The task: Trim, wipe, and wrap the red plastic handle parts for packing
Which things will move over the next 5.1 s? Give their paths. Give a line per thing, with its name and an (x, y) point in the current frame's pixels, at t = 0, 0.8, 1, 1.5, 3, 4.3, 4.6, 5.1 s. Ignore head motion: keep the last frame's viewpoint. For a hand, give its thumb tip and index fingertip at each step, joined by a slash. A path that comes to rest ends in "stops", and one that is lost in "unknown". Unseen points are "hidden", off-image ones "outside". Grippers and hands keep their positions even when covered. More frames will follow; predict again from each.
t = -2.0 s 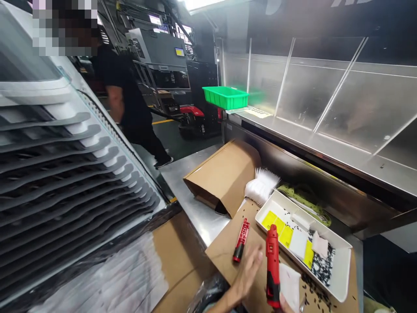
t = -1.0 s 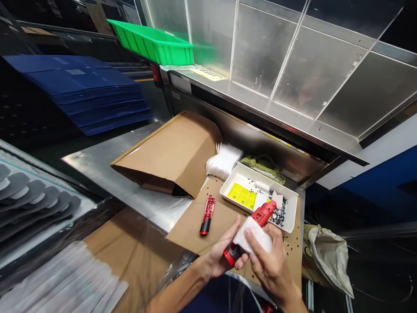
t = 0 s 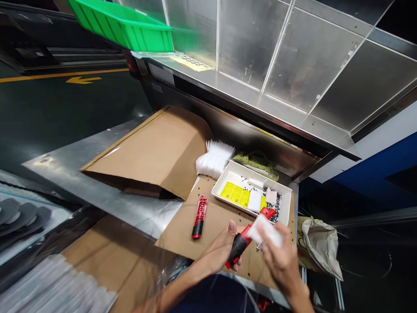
red and black plastic handle: (248, 237) (255, 229) (254, 227) (244, 238) (251, 231) (250, 232) (253, 232) (252, 228)
white wiping sponge: (265, 230) (278, 215) (277, 214) (279, 224) (295, 212) (279, 210) (304, 198) (293, 218)
left hand: (232, 220)/(254, 241) (255, 245)/(254, 241) (254, 241)/(255, 230) (246, 225)/(251, 226) (249, 219)/(231, 252) (251, 220)/(260, 231) (251, 221)/(263, 234) (248, 217)/(259, 235)
right hand: (268, 242)/(258, 226) (272, 232)/(265, 215) (273, 230)/(265, 213) (276, 234)/(274, 217) (294, 226)/(296, 209) (277, 222)/(272, 206) (301, 210)/(299, 196) (291, 233)/(294, 212)

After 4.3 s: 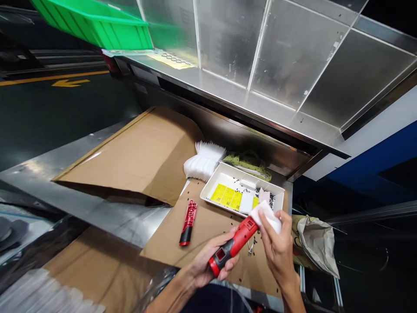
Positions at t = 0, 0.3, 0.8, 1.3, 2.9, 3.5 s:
red and black plastic handle: (237, 241) (239, 242) (236, 239) (233, 238) (236, 241) (224, 238)
white wiping sponge: (267, 217) (293, 203) (279, 226) (253, 229) (281, 208) (264, 210)
left hand: (237, 228)/(248, 239) (236, 230)/(250, 243) (233, 226)/(243, 246) (234, 224)/(239, 253) (226, 235)/(241, 232) (220, 231)/(203, 268)
right hand: (264, 230)/(258, 213) (289, 217)/(288, 200) (278, 242)/(280, 220) (259, 237)/(258, 216) (279, 216)/(275, 203) (267, 222)/(267, 201)

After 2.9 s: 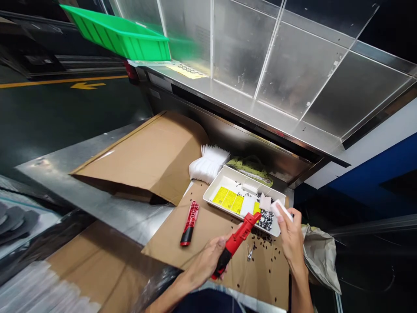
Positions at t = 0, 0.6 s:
red and black plastic handle: (237, 241) (225, 237)
white wiping sponge: (282, 211) (265, 212)
left hand: (228, 234)/(242, 233) (222, 231)/(204, 265)
right hand: (279, 218)/(276, 206) (267, 223)/(268, 204)

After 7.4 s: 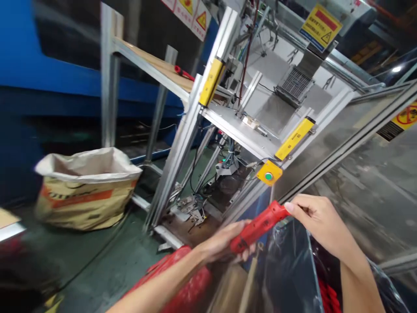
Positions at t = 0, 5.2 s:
plain red plastic handle shell: (259, 227) (220, 98)
left hand: (245, 224)/(259, 234) (123, 70)/(127, 66)

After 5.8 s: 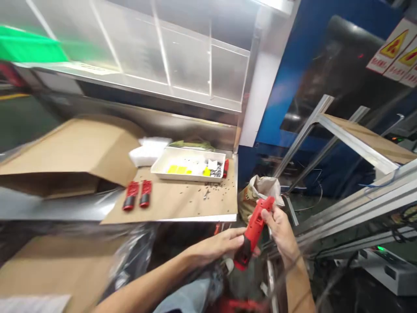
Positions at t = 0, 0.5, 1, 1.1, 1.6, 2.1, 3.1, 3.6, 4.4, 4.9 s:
red and black plastic handle: (253, 233) (173, 240) (155, 197) (155, 188) (148, 166) (153, 165) (154, 161) (177, 150) (150, 153) (150, 156)
left hand: (245, 245)/(260, 236) (175, 255)/(190, 235) (159, 204)/(176, 197) (157, 195)/(175, 189) (146, 167)/(163, 168) (151, 162)/(168, 163) (151, 160)/(165, 161) (177, 154)/(178, 151) (155, 153)/(167, 155) (157, 158)/(168, 159)
right hand: (263, 207)/(256, 202) (199, 269)/(199, 263) (169, 202)/(173, 198) (166, 192)/(170, 189) (155, 168)/(158, 170) (164, 169)/(164, 170) (163, 169)/(167, 171) (185, 168)/(188, 174) (169, 157)/(172, 159) (166, 157)/(166, 159)

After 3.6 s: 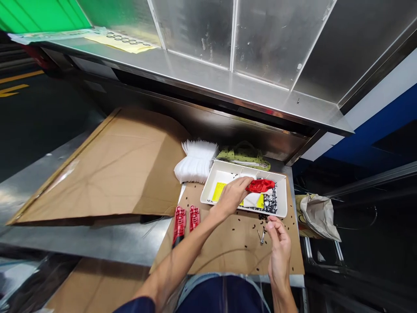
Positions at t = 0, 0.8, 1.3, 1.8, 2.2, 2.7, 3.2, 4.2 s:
red and black plastic handle: (253, 185) (229, 207) (232, 218) (232, 221) (231, 208) (229, 203) (235, 214) (258, 243)
small metal clippers: (262, 237) (262, 237) (262, 237) (262, 237) (262, 237) (262, 237) (263, 244) (270, 286)
left hand: (255, 195)/(253, 186) (241, 216)/(248, 204) (248, 229)/(254, 219) (250, 232)/(254, 220) (241, 218)/(248, 204) (239, 211)/(246, 200) (237, 213)/(248, 209) (253, 232)/(267, 225)
right hand: (270, 225)/(267, 227) (263, 227)/(261, 222) (260, 227)/(256, 225) (260, 229)/(256, 227) (267, 234)/(266, 230) (286, 223)/(281, 226) (261, 230)/(263, 231) (268, 299)/(278, 297)

